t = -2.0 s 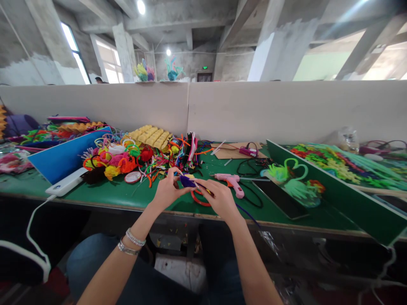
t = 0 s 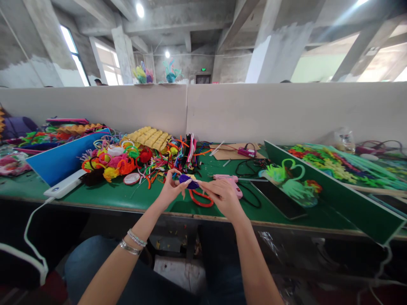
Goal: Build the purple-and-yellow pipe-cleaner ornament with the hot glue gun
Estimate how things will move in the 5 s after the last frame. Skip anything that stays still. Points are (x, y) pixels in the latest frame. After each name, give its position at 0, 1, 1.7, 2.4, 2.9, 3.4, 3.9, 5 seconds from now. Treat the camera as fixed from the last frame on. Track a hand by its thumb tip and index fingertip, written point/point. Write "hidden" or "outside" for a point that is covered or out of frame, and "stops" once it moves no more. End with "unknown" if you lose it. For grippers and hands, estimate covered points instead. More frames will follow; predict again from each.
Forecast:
left hand: (189, 180)/(180, 174) (185, 177)/(180, 175) (181, 176)/(177, 173) (180, 177)/(175, 172) (183, 179)/(174, 171) (185, 183)/(176, 172) (185, 188)/(176, 173) (190, 195)/(178, 175)
right hand: (204, 189)/(196, 184) (205, 188)/(195, 185) (204, 191)/(196, 185) (203, 192)/(193, 186) (196, 189)/(195, 194) (194, 190)/(199, 200) (195, 193)/(197, 204) (198, 193)/(203, 203)

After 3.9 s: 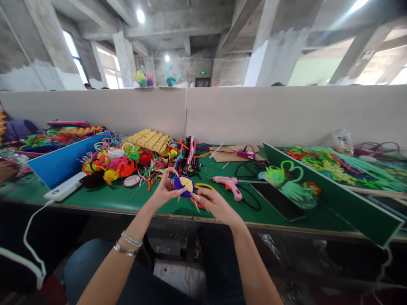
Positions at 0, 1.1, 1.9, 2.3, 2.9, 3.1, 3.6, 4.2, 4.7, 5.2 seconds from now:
left hand: (185, 190)/(175, 175) (190, 197)/(177, 178) (188, 191)/(178, 177) (184, 181)/(176, 174) (186, 183)/(181, 171) (190, 192)/(180, 166) (190, 199)/(186, 180) (190, 203)/(189, 186) stops
right hand: (194, 195)/(197, 206) (197, 196)/(202, 205) (197, 195)/(202, 205) (197, 191)/(197, 199) (198, 190)/(200, 200) (201, 190)/(203, 199) (199, 192)/(199, 199) (195, 196)/(192, 199) (195, 197)/(194, 203) (195, 196)/(196, 204)

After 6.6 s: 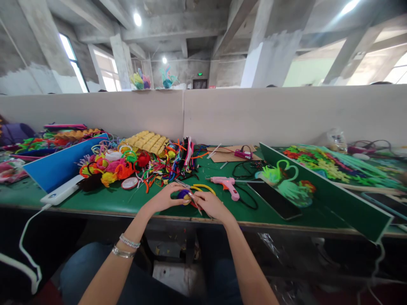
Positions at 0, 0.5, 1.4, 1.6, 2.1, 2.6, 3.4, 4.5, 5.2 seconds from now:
purple-and-yellow pipe-cleaner ornament: (185, 197) (184, 197) (180, 182) (180, 182) (179, 183) (179, 183) (179, 184) (179, 184) (178, 181)
pink hot glue gun: (227, 185) (227, 185) (226, 183) (226, 182) (227, 176) (208, 173) (204, 175) (207, 174) (208, 175)
left hand: (188, 202)/(190, 190) (187, 206)/(189, 187) (185, 186)/(183, 178) (185, 186)/(183, 177) (184, 186)/(183, 178) (185, 187)/(181, 176) (186, 189)/(182, 177) (186, 189)/(181, 175) (183, 186)/(179, 172)
right hand: (191, 194)/(196, 206) (189, 195)/(192, 206) (223, 185)/(233, 180) (222, 188)/(234, 182) (224, 182)/(233, 184) (202, 183)/(213, 178) (204, 185)/(209, 176) (210, 184)/(212, 175) (211, 184)/(213, 175)

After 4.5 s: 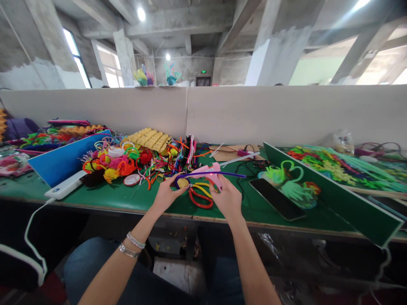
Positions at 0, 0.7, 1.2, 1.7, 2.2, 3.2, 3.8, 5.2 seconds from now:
purple-and-yellow pipe-cleaner ornament: (182, 182) (181, 179) (180, 177) (178, 175) (176, 174) (184, 182) stops
pink hot glue gun: (211, 173) (212, 173) (213, 173) (213, 172) (213, 172) (224, 180) stops
left hand: (188, 187)/(184, 173) (186, 185)/(182, 170) (185, 182)/(180, 169) (184, 180)/(179, 170) (180, 176)/(178, 170) (189, 187)/(183, 170) (183, 186)/(183, 170) (188, 189)/(186, 172)
right hand: (213, 183)/(215, 174) (214, 183)/(216, 174) (215, 182)/(218, 173) (215, 182)/(218, 173) (214, 182)/(217, 173) (223, 182)/(231, 182) (203, 188)/(202, 180) (196, 186)/(195, 191)

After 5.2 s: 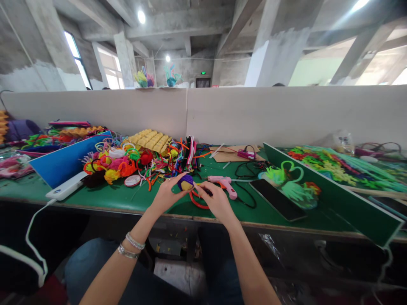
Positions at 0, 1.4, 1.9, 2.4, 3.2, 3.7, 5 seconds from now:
left hand: (189, 190)/(187, 173) (191, 194)/(185, 169) (190, 193)/(185, 169) (189, 192)/(178, 165) (188, 192)/(187, 178) stops
right hand: (197, 186)/(196, 192) (196, 188)/(201, 198) (196, 187)/(202, 198) (196, 187)/(201, 197) (194, 190)/(199, 200) (194, 189)/(198, 197) (195, 189)/(198, 195)

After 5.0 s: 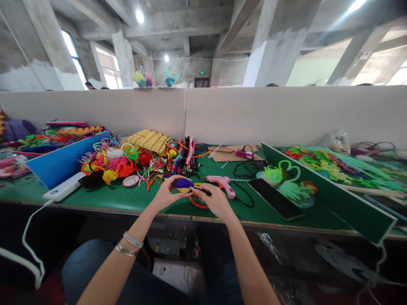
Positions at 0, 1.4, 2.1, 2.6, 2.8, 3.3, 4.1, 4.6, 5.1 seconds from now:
purple-and-yellow pipe-cleaner ornament: (183, 185) (182, 186) (184, 189) (184, 189) (186, 192) (184, 197) (185, 198) (181, 185) (177, 179)
left hand: (189, 196)/(187, 180) (186, 195)/(185, 181) (185, 196)/(183, 185) (185, 197)/(184, 185) (186, 201)/(188, 188) (183, 210)/(188, 190) (190, 203)/(186, 187) (186, 195)/(181, 179) (179, 182)/(178, 174)
right hand: (193, 189)/(196, 195) (195, 189)/(196, 195) (194, 191)/(192, 197) (195, 192)/(195, 200) (195, 192)/(195, 199) (189, 197)/(194, 206) (187, 197)/(192, 208) (191, 191)/(196, 202) (212, 180)/(212, 180)

